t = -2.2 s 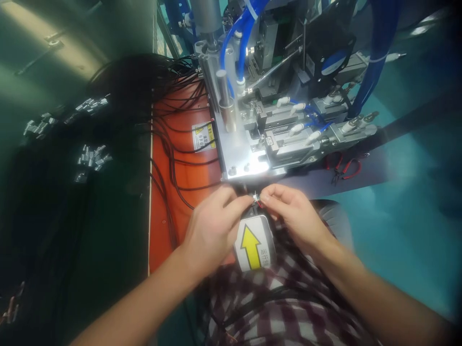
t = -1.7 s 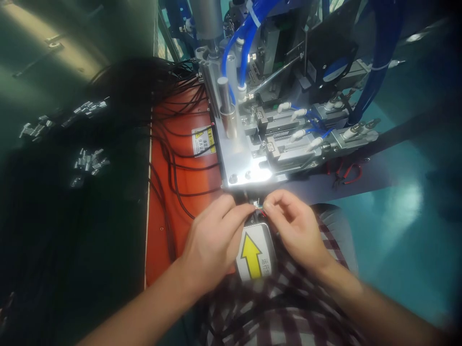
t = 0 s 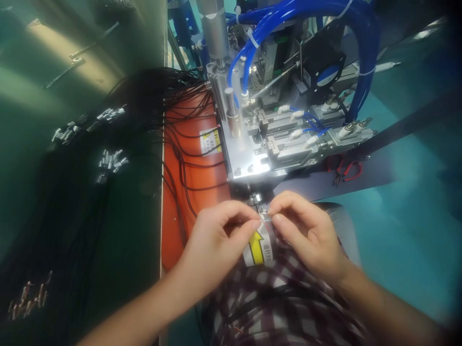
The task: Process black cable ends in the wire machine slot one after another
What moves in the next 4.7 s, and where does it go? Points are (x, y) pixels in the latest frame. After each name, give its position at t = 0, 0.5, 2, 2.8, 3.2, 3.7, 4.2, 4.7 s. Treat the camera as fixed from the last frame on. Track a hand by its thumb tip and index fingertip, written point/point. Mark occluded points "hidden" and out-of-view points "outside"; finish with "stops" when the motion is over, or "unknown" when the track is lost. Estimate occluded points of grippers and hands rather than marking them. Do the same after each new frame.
black cable with stripped wire ends: (263, 218) (263, 217) (260, 218) (264, 238) (273, 254) (263, 229) (268, 223) (263, 213)
left hand: (259, 223)/(261, 228) (257, 225)/(262, 227) (252, 233)/(256, 243) (257, 255)/(261, 270) (252, 258)/(269, 271) (251, 240)/(258, 241) (270, 227)/(268, 235) (268, 215)/(261, 225)
right hand: (275, 216)/(274, 223) (272, 220)/(272, 228) (275, 222)/(271, 229) (266, 250)/(279, 255) (279, 260)/(285, 264) (265, 224)/(279, 235) (275, 214)/(283, 227) (266, 212)/(265, 218)

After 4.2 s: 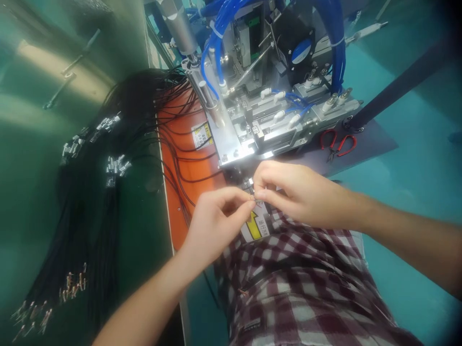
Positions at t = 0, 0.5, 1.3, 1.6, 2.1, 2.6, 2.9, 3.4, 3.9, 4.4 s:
black cable with stripped wire ends: (256, 200) (252, 192) (251, 189) (253, 188) (251, 187) (250, 180) stops
left hand: (258, 203)/(257, 211) (255, 193)/(251, 203) (254, 193)/(252, 202) (248, 191)/(252, 194) (246, 191)/(250, 194) (240, 187)/(249, 184) (238, 189)/(247, 184) stops
right hand: (261, 192)/(269, 202) (253, 191)/(255, 197) (251, 187)/(255, 193) (256, 177)/(258, 187) (256, 178)/(261, 190) (256, 173)/(261, 184) stops

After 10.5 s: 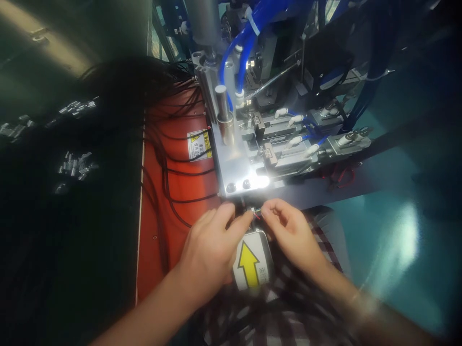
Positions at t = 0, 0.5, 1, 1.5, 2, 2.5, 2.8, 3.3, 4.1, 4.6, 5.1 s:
black cable with stripped wire ends: (253, 212) (254, 214) (250, 212) (247, 211) (248, 213) (253, 210) (249, 213) (249, 213) (254, 211) (246, 215) (244, 215)
left hand: (235, 229)/(250, 212) (238, 228)/(250, 213) (234, 224)/(245, 216) (235, 222)/(244, 223) (235, 223)/(246, 218) (234, 226)/(251, 210) (232, 223)/(248, 219) (226, 228)/(243, 215) (225, 229)/(250, 211) (231, 222)/(244, 218) (228, 224)/(243, 220)
right hand: (262, 210)/(262, 221) (264, 215)/(263, 220) (264, 209)/(260, 211) (253, 208)/(256, 214) (257, 206)/(261, 215) (259, 203)/(264, 220) (260, 204)/(263, 218) (260, 204)/(263, 217) (261, 207)/(263, 214) (260, 206)/(266, 219) (258, 206)/(261, 218)

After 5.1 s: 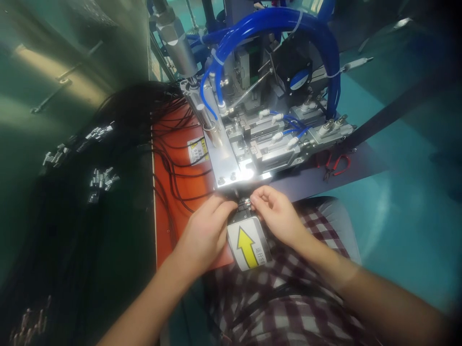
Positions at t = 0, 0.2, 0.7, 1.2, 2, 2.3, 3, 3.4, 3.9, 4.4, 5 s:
black cable with stripped wire ends: (239, 206) (239, 206) (222, 212) (210, 219) (205, 218) (206, 218) (206, 219) (206, 219) (206, 219) (206, 219) (199, 201)
left hand: (225, 213)/(238, 210) (225, 213)/(237, 211) (209, 216)/(211, 217) (179, 236)/(197, 226) (180, 234)/(193, 221) (181, 239)/(194, 223) (182, 238)/(194, 222) (181, 238)/(194, 222) (180, 239)/(193, 223) (181, 241)/(195, 223) (181, 227)/(192, 205)
right hand: (250, 197)/(255, 207) (251, 198)/(255, 206) (249, 196)/(256, 207) (250, 197)/(256, 207) (265, 209)/(250, 209) (257, 195)/(261, 209) (255, 193)/(260, 208) (254, 198)/(262, 208) (252, 197)/(263, 210) (284, 215)/(290, 229) (285, 246)/(295, 262)

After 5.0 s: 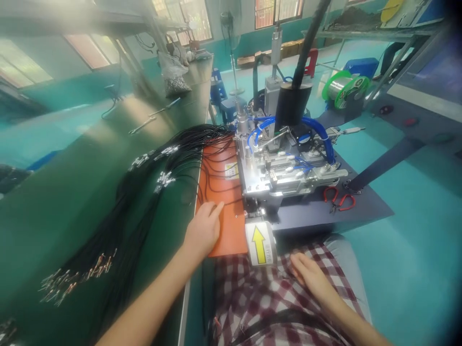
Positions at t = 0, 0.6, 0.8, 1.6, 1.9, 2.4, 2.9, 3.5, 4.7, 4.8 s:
left hand: (214, 218)/(224, 205) (214, 216)/(222, 205) (214, 214)/(223, 203) (215, 214)/(225, 203) (215, 213)/(225, 203) (217, 212)/(226, 202) (224, 212)/(225, 203) (222, 212)/(225, 203) (217, 212)/(226, 203) (217, 212)/(225, 203)
right hand: (289, 253)/(299, 273) (284, 263)/(294, 281) (285, 263)/(295, 279) (279, 270)/(290, 286) (269, 276)/(282, 289) (275, 296)/(288, 308) (279, 306)/(292, 319) (283, 306)/(295, 319) (279, 296)/(291, 309) (277, 293)/(290, 307)

